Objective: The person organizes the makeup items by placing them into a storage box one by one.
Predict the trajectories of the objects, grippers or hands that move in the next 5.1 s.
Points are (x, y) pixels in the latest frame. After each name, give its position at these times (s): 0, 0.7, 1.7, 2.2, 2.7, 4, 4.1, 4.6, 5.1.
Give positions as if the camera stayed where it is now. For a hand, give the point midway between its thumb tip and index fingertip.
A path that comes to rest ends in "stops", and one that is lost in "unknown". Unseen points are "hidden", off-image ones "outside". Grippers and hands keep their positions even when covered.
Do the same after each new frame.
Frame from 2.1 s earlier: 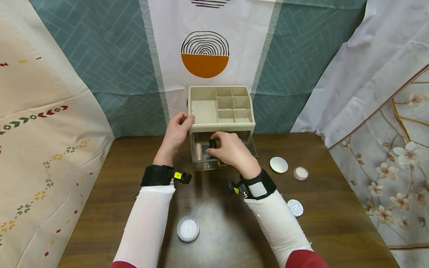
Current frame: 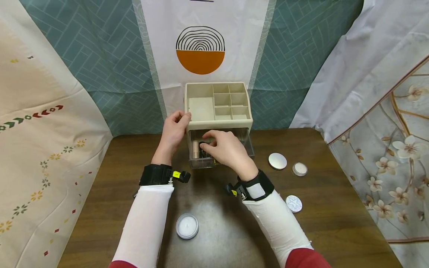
right hand: (199, 142) (220, 138) (234, 138) (237, 134) (250, 137) (261, 173) (257, 174) stops

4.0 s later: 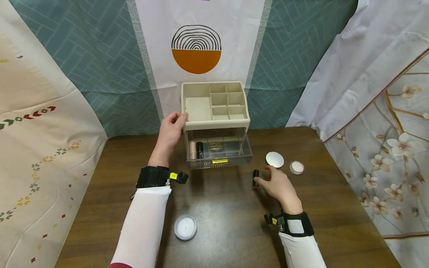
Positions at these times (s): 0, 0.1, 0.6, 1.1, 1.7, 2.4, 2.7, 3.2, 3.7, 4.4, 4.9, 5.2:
black lipstick tube: (255, 179) (255, 177) (256, 176) (258, 177) (260, 176) (266, 166) (268, 160) (268, 151) (255, 148) (226, 138) (215, 143) (212, 143)
right hand: (258, 173) (255, 173) (254, 174) (256, 176) (255, 174) (263, 160) (266, 153) (265, 144) (252, 140) (221, 134) (209, 142) (205, 144)

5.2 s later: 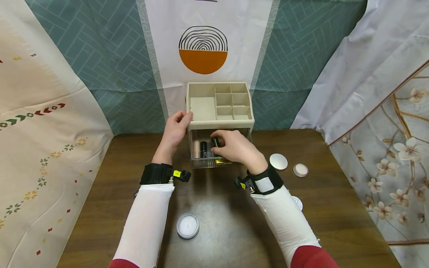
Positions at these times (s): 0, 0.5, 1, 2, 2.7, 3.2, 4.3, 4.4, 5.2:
black lipstick tube: (217, 143) (213, 147) stops
left hand: (187, 118) (188, 117) (187, 118) (188, 117) (188, 118) (189, 118) (152, 153) (155, 161) (168, 179)
right hand: (209, 143) (207, 146) (205, 145) (226, 129) (247, 114) stops

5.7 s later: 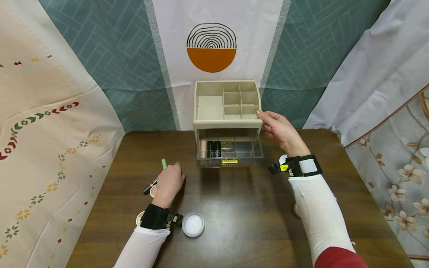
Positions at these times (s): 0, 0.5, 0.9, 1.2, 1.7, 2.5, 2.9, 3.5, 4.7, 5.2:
pink lip balm tube: hidden hidden hidden hidden (183, 166) (179, 135) (222, 138) (243, 144) (253, 151) (253, 151)
left hand: (178, 174) (178, 169) (179, 172) (179, 173) (182, 167) (178, 128) (222, 132) (245, 139) (247, 144) (248, 143)

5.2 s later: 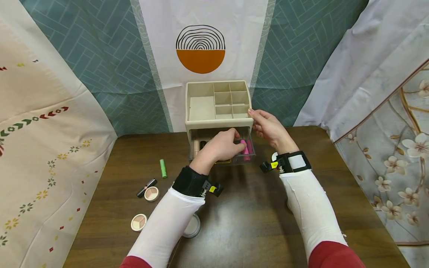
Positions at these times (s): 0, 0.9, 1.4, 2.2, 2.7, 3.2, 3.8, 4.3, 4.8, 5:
left hand: (240, 141) (238, 140) (229, 138) (166, 132) (155, 156) (153, 161) (159, 164) (158, 170) stops

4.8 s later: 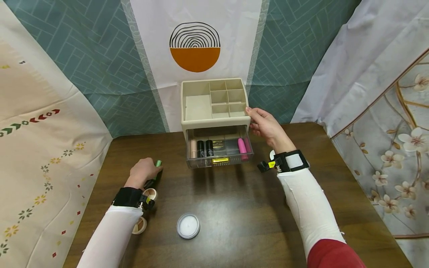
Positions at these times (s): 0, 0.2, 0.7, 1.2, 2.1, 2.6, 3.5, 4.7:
green lip balm tube: (158, 165) (157, 165) (154, 164) (152, 163) (150, 160) (153, 157) (156, 152) (185, 143)
left hand: (155, 171) (154, 171) (151, 169) (148, 165) (146, 156) (149, 152) (154, 146) (184, 136)

